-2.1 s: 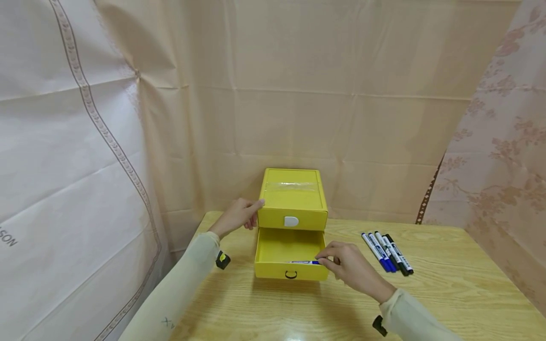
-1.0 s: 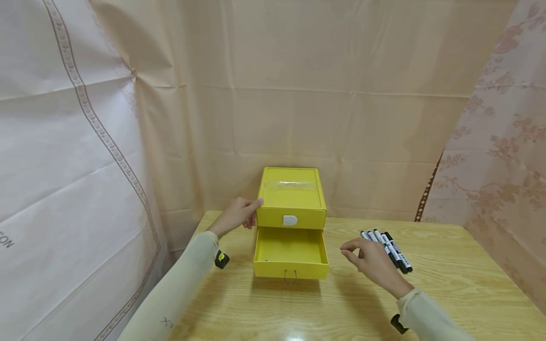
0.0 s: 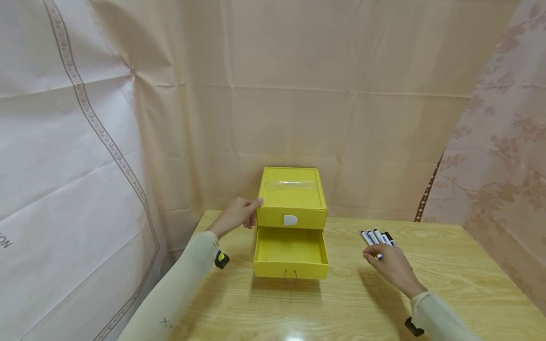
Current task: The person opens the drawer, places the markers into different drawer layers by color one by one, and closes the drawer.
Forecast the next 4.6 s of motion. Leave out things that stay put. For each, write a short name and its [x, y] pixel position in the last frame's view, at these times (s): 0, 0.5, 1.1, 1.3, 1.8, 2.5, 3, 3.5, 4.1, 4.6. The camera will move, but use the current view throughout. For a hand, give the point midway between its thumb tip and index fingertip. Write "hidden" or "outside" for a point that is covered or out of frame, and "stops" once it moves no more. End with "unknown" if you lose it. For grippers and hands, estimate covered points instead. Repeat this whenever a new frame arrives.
right hand: [364, 254] [375, 257] [385, 261] [385, 262] [386, 267] [386, 266] [384, 268] [382, 266] [382, 260] [382, 260]

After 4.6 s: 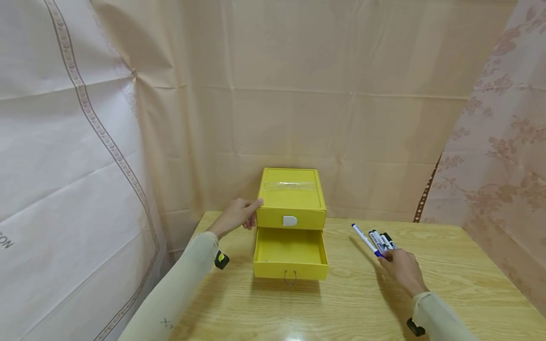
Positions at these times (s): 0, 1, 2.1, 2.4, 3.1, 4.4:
blue-capped white marker: [368, 242] [363, 238] [355, 230] [353, 230] [349, 233] [335, 243]
right hand: [381, 260] [374, 254] [368, 248] [366, 248] [362, 252] [352, 262]

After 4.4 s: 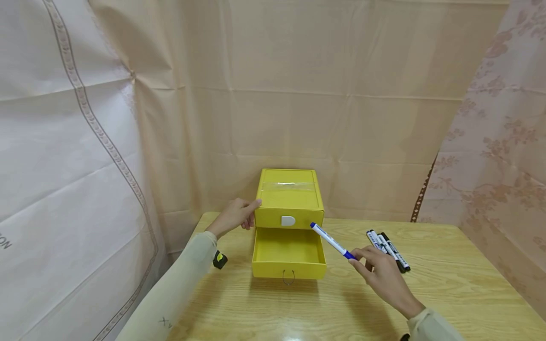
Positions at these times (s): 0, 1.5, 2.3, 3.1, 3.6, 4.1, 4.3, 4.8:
blue-capped white marker: [333, 242] [317, 243] [307, 246] [299, 258] [298, 257] [288, 261] stops
right hand: [350, 261] [335, 257] [327, 256] [320, 256] [323, 255] [327, 253] [333, 252] [349, 251]

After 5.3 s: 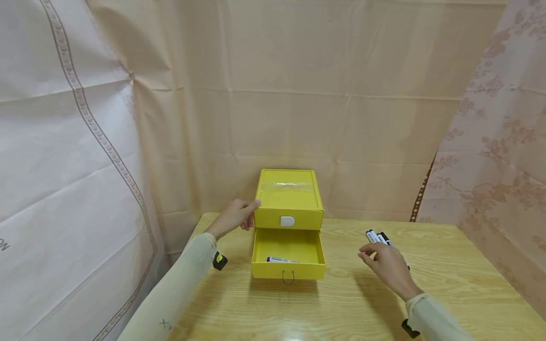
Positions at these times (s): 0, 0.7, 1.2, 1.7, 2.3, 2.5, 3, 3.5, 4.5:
blue-capped white marker: [373, 239] [373, 239] [373, 239] [373, 239] [373, 239] [373, 239] [373, 239] [379, 248] [377, 249]
right hand: [360, 254] [374, 257] [380, 260] [383, 262] [386, 262] [387, 262] [387, 262] [387, 264] [389, 267]

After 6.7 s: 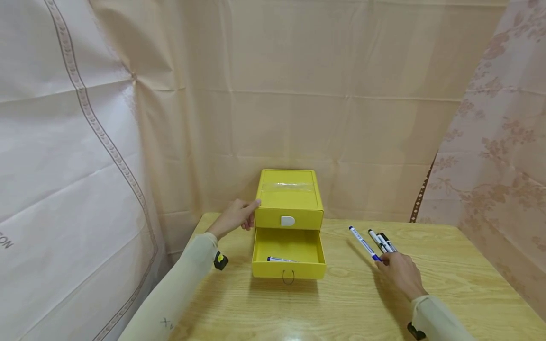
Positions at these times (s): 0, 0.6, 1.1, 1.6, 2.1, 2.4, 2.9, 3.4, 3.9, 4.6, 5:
blue-capped white marker: [366, 245] [360, 242] [357, 241] [353, 244] [347, 245] [346, 246] [341, 247] [338, 247] [333, 246] [325, 243] [321, 243]
right hand: [378, 263] [371, 261] [369, 260] [364, 262] [361, 264] [361, 265] [356, 266] [354, 265] [349, 263] [342, 259] [337, 258]

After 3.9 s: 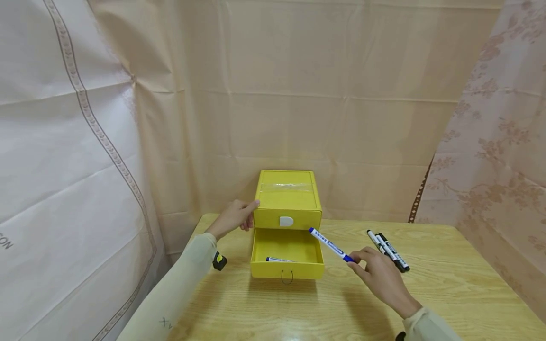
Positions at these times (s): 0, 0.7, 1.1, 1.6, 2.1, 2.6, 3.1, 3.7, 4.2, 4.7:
blue-capped white marker: [332, 246] [324, 243] [319, 243] [313, 242] [308, 242] [303, 243] [296, 245] [293, 255] stops
right hand: [348, 263] [340, 259] [335, 258] [330, 256] [325, 256] [322, 256] [315, 255] [313, 255] [317, 254] [325, 260]

